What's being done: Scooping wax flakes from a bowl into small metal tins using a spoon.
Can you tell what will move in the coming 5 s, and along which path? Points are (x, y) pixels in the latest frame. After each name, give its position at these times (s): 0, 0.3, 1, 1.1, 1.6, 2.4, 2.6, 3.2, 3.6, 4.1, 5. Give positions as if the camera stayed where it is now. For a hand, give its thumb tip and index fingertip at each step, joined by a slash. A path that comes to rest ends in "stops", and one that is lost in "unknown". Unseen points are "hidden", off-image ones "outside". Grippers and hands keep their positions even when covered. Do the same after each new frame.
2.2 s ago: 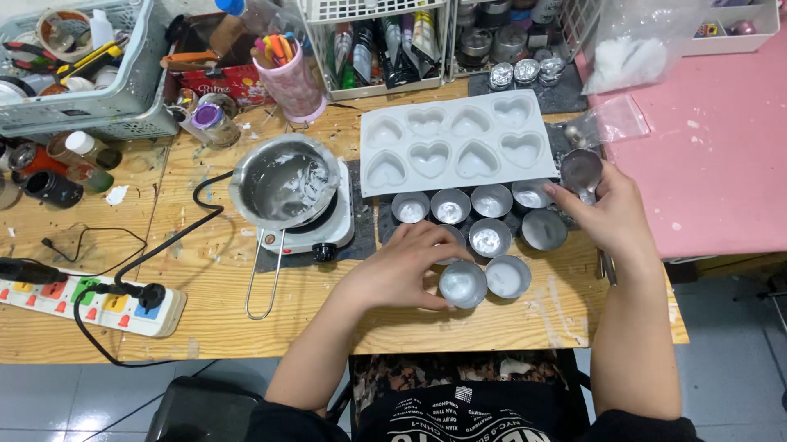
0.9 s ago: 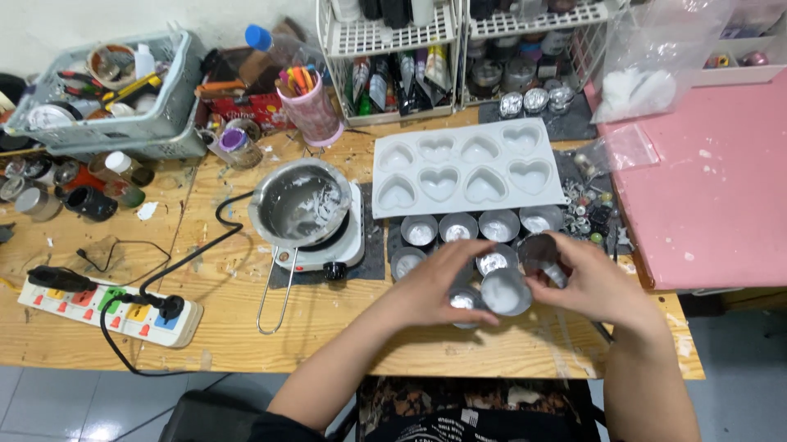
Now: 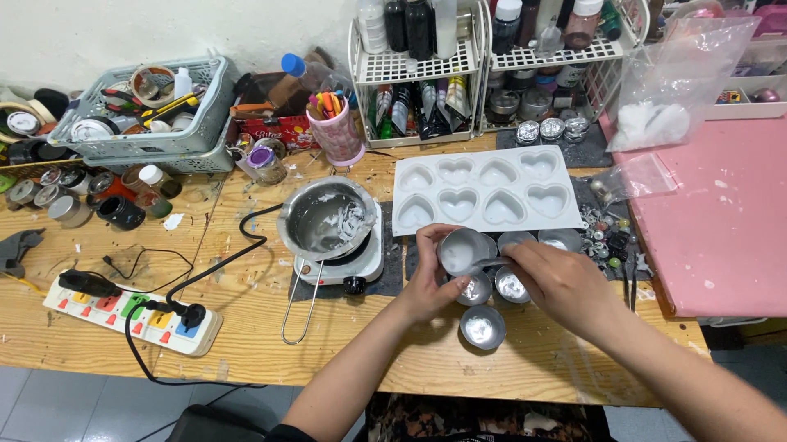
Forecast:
metal spoon: (498, 262) (471, 250) (451, 257) (452, 258) (444, 259) (442, 249) (441, 250) (450, 260) (456, 261) (370, 188) (427, 204)
small metal tin with white wax: (464, 252) (455, 250) (440, 258) (439, 258) (432, 255) (433, 251) (432, 253) (440, 260) (433, 250) (437, 244) (436, 252)
left hand: (467, 280)/(450, 228) (428, 259)/(450, 225) (414, 236)/(445, 241) (416, 236)/(447, 244) (408, 231)/(442, 238) (404, 231)/(443, 232) (404, 233)/(441, 238) (424, 234)/(451, 252) (409, 227)/(442, 235) (406, 227)/(436, 227) (409, 230)/(441, 227)
right hand: (514, 271)/(508, 251) (512, 264)/(482, 233) (477, 272)/(472, 263) (477, 274)/(471, 264) (447, 267)/(452, 264) (475, 261)/(469, 246) (472, 264)/(468, 255) (470, 282)/(464, 271) (437, 256)/(447, 270) (359, 198)/(381, 192) (439, 213)/(427, 203)

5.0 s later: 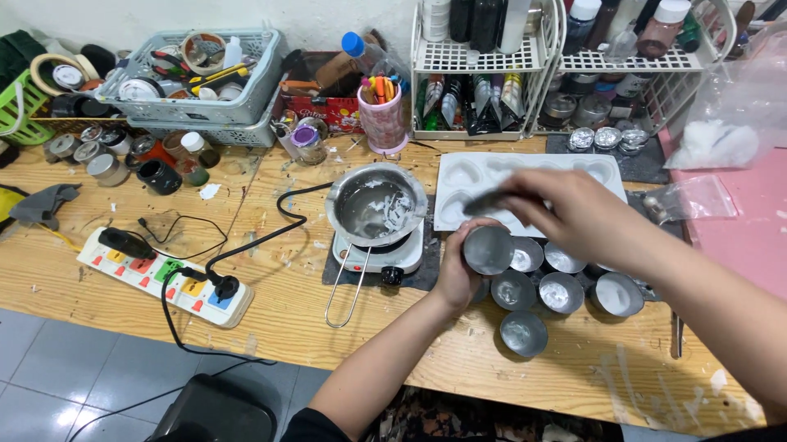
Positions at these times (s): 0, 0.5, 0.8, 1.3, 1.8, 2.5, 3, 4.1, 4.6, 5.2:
metal spoon: (494, 199) (504, 248) (498, 262) (499, 270) (494, 247) (418, 178) (504, 237) (491, 251) (498, 261) (513, 271)
small metal tin with white wax: (487, 249) (492, 250) (488, 261) (493, 264) (466, 240) (482, 242) (475, 245) (485, 255) (493, 258) (496, 258)
left hand: (460, 224)/(494, 225) (466, 229)/(497, 233) (470, 230)/(497, 251) (479, 238)/(503, 257) (437, 224)/(466, 220) (450, 222)/(477, 222) (448, 220)/(483, 228) (470, 224)/(495, 244) (478, 235)/(496, 244) (481, 239)/(497, 237)
right hand: (507, 210)/(493, 197) (543, 265)/(538, 246) (529, 272)/(530, 268) (528, 285)/(516, 273) (486, 247)/(498, 268) (408, 194)/(440, 180) (514, 245)/(508, 214) (521, 262)/(519, 254) (528, 277)/(514, 262) (499, 269)/(507, 287)

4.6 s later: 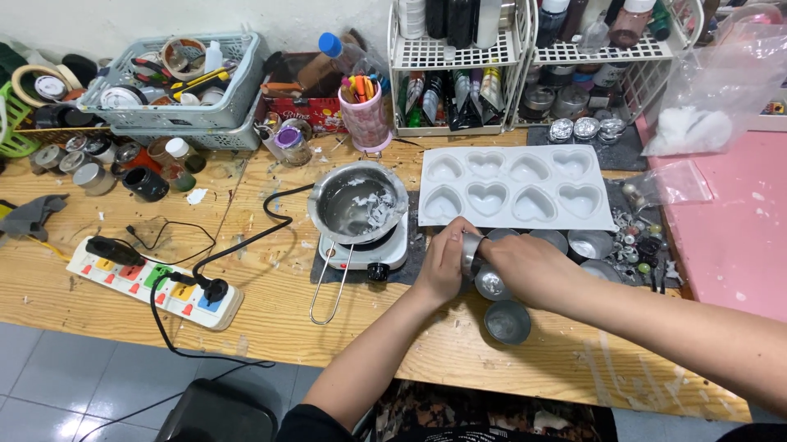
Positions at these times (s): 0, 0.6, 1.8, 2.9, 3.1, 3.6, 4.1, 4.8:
metal spoon: (478, 255) (493, 265) (383, 186) (475, 232) (471, 235) (467, 240) (477, 248) (471, 252)
small metal tin with white wax: (471, 253) (475, 252) (463, 243) (459, 236) (459, 237) (457, 245) (467, 249) (467, 253)
left hand: (455, 231)/(474, 239) (458, 234)/(476, 232) (431, 223)/(458, 223) (425, 223)/(457, 215) (429, 226)/(458, 215) (434, 232)/(461, 226) (448, 228)/(473, 237) (454, 225)/(474, 246)
right hand: (508, 270)/(493, 256) (479, 263)/(488, 281) (367, 202)/(403, 182) (514, 242)/(494, 222) (506, 250)/(499, 236) (497, 259)/(496, 254) (498, 270)/(494, 262) (489, 275)/(488, 270)

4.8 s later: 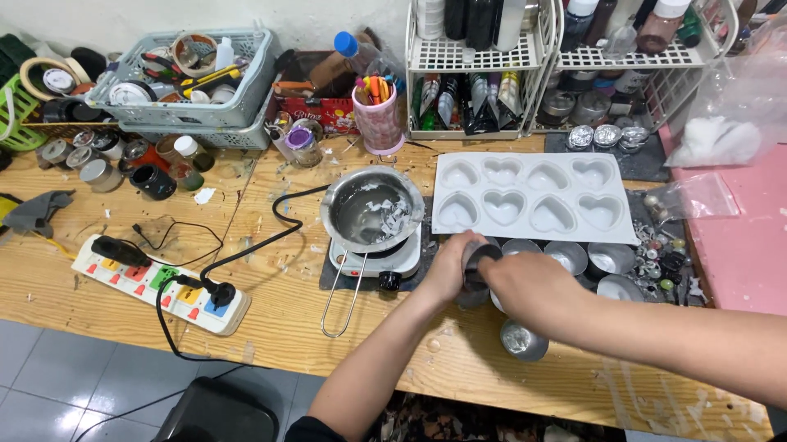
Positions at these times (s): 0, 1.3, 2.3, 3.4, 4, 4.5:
metal spoon: (484, 260) (409, 187) (507, 253) (505, 272) (508, 268) (491, 254)
small metal tin with white wax: (480, 260) (485, 252) (477, 254) (493, 271) (495, 266) (469, 247)
left hand: (467, 231)/(487, 254) (459, 224)/(483, 228) (445, 226)/(484, 244) (476, 254)/(495, 258) (474, 249)/(495, 257) (439, 232)/(472, 231)
right hand: (502, 284)/(501, 279) (382, 210)/(430, 186) (561, 270)/(529, 240) (532, 289)/(527, 283) (523, 287)/(522, 284) (487, 245)/(498, 267)

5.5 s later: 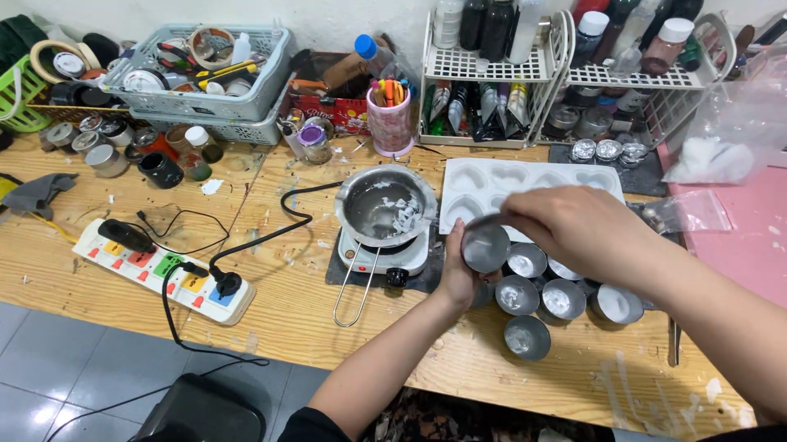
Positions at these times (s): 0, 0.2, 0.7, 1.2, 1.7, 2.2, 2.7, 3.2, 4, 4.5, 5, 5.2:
metal spoon: (499, 220) (506, 250) (502, 247) (498, 247) (503, 258) (519, 279) (509, 264) (494, 220) (515, 225) (506, 246) (503, 250) (499, 254)
small metal tin with white wax: (484, 247) (485, 246) (490, 250) (486, 249) (493, 255) (504, 263) (498, 257) (477, 244) (489, 250) (492, 249) (491, 255) (491, 258)
left hand: (453, 221)/(492, 238) (454, 221)/(489, 235) (465, 227)/(499, 239) (463, 225)/(494, 240) (474, 233)/(501, 253) (488, 253)/(507, 251) (479, 231)/(500, 249) (444, 228)/(481, 243) (457, 226)/(502, 252) (466, 233)/(500, 236) (465, 235)/(495, 240) (472, 230)/(500, 252)
right hand: (511, 228)/(505, 217) (547, 265)/(530, 243) (535, 259)/(532, 242) (538, 260)/(532, 245) (530, 281)/(522, 270) (515, 284)/(520, 287) (507, 270)/(514, 273) (480, 214)/(498, 245) (523, 234)/(531, 228) (539, 261)/(541, 259) (526, 273)/(518, 262) (519, 277)/(515, 269)

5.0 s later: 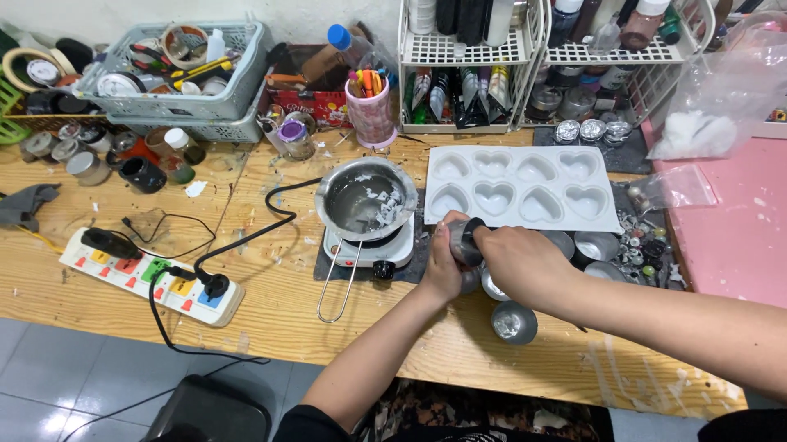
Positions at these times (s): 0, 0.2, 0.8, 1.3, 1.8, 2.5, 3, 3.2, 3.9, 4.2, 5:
metal spoon: (476, 236) (473, 240) (493, 262) (448, 182) (415, 169) (478, 243) (493, 254) (491, 255) (501, 263) (496, 270) (486, 263)
small metal tin with white wax: (465, 241) (467, 243) (473, 248) (467, 237) (466, 238) (473, 248) (484, 254) (483, 254) (486, 250) (474, 247) (466, 239)
left hand: (438, 223)/(470, 226) (448, 217)/(476, 238) (452, 233)/(481, 230) (431, 222)/(469, 221) (433, 214)/(474, 222) (452, 221)/(482, 236) (475, 231)/(490, 250) (470, 230)/(488, 244) (472, 242)/(488, 230) (457, 244)/(479, 226) (445, 235)/(472, 221)
right hand: (499, 257)/(491, 247) (493, 262)/(489, 253) (479, 257)/(492, 272) (439, 190)/(444, 207) (412, 177)/(428, 173) (508, 253)/(511, 246) (514, 271)/(511, 262) (517, 271)/(510, 263) (485, 267)/(496, 285) (477, 264)/(484, 285) (470, 254)/(476, 275)

